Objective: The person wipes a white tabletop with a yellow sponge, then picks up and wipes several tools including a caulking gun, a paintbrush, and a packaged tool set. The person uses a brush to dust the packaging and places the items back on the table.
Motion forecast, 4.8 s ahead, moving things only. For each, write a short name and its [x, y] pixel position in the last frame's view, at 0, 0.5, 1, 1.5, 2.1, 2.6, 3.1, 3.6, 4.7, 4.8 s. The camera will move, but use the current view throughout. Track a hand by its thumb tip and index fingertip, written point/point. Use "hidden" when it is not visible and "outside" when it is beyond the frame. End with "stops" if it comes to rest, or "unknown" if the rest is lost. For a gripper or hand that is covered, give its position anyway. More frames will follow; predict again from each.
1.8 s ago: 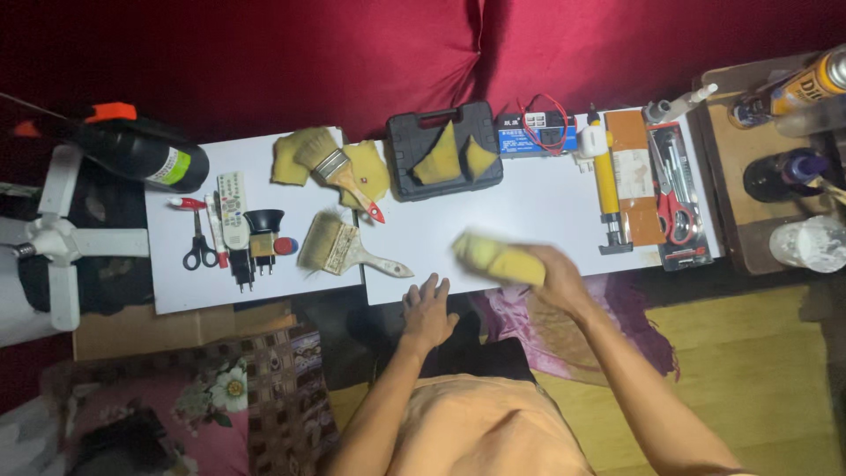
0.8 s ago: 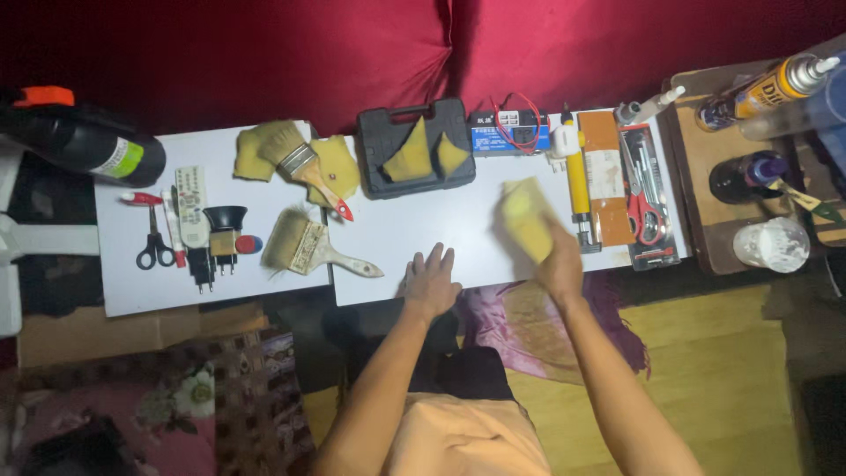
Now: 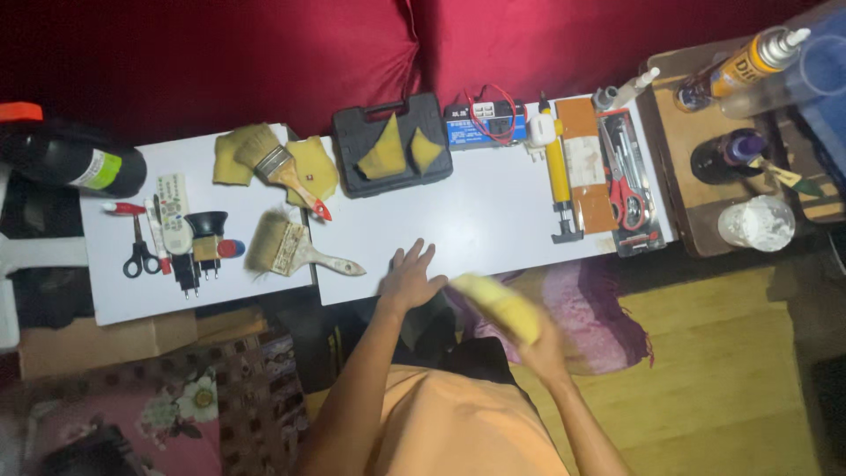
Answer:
large yellow sponge: [500, 305] [487, 309] [500, 309] [504, 310] [635, 282] [633, 272] [648, 264] [653, 259] [602, 269] [588, 249]
left hand: [444, 285]/[431, 248] [431, 262]/[427, 241] [416, 287]/[412, 258] [437, 307]/[433, 276] [490, 291]/[490, 247] stops
right hand: [510, 326]/[524, 300] [504, 324]/[516, 301] [497, 323]/[520, 307] [523, 319]/[541, 306] [629, 288]/[647, 288] [624, 306]/[633, 270] [640, 289]/[636, 258] [638, 290]/[627, 255] [600, 296]/[613, 263] [586, 281]/[599, 242]

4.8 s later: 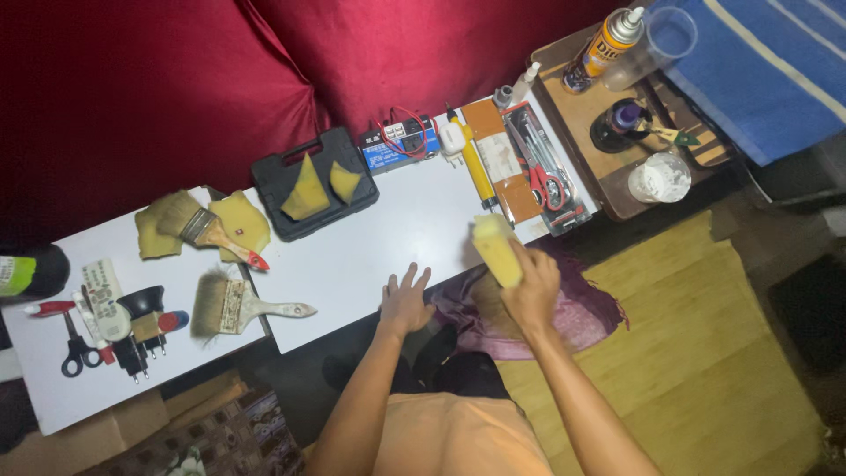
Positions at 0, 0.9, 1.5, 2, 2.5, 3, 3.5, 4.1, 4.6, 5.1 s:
large yellow sponge: [497, 251] [445, 283] [436, 249] [430, 251] [438, 222] [421, 216] [413, 208] stops
wide paintbrush with white handle: [242, 307] [242, 307] [242, 307] [242, 307] [242, 307] [242, 307] [239, 312] [316, 277] [307, 322] [357, 323]
left hand: [434, 309]/[429, 269] [394, 284]/[392, 280] [374, 302]/[367, 260] [390, 277]/[373, 265] [399, 244]/[375, 233] [374, 287]/[356, 273] [264, 338]/[241, 330] [293, 338]/[268, 312] [283, 321]/[256, 298] [341, 330]/[325, 301]
right hand: [512, 279]/[511, 242] [464, 294]/[461, 261] [453, 271]/[466, 243] [451, 267]/[474, 253] [447, 247]/[447, 260] [437, 244]/[443, 259] [291, 325]/[312, 310] [356, 304]/[364, 298] [360, 341]/[374, 328] [403, 341]/[410, 327]

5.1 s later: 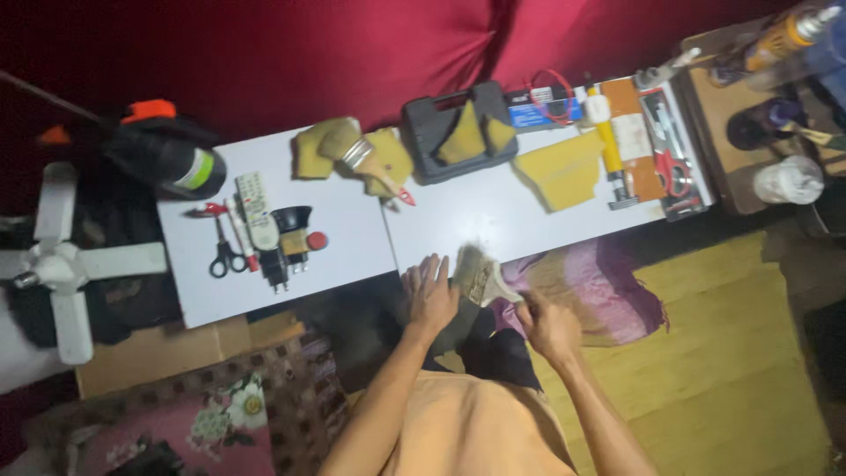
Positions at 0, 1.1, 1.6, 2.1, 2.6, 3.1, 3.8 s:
wide paintbrush with white handle: [488, 282] [517, 290] [449, 243] [422, 239] [414, 238] stops
paintbrush with red-tipped wooden handle: [364, 159] [364, 159] [364, 159] [364, 159] [357, 165] [399, 182] [481, 208]
left hand: [457, 288]/[444, 258] [451, 262]/[434, 254] [392, 275]/[364, 248] [384, 258]/[378, 250] [395, 269]/[377, 250] [385, 271]/[376, 248] [402, 190]/[361, 168]
right hand: [525, 306]/[527, 295] [559, 296]/[555, 300] [470, 284]/[466, 274] [428, 278]/[438, 272] [402, 211]/[424, 195] [443, 226]/[442, 227] [506, 238]/[504, 241]

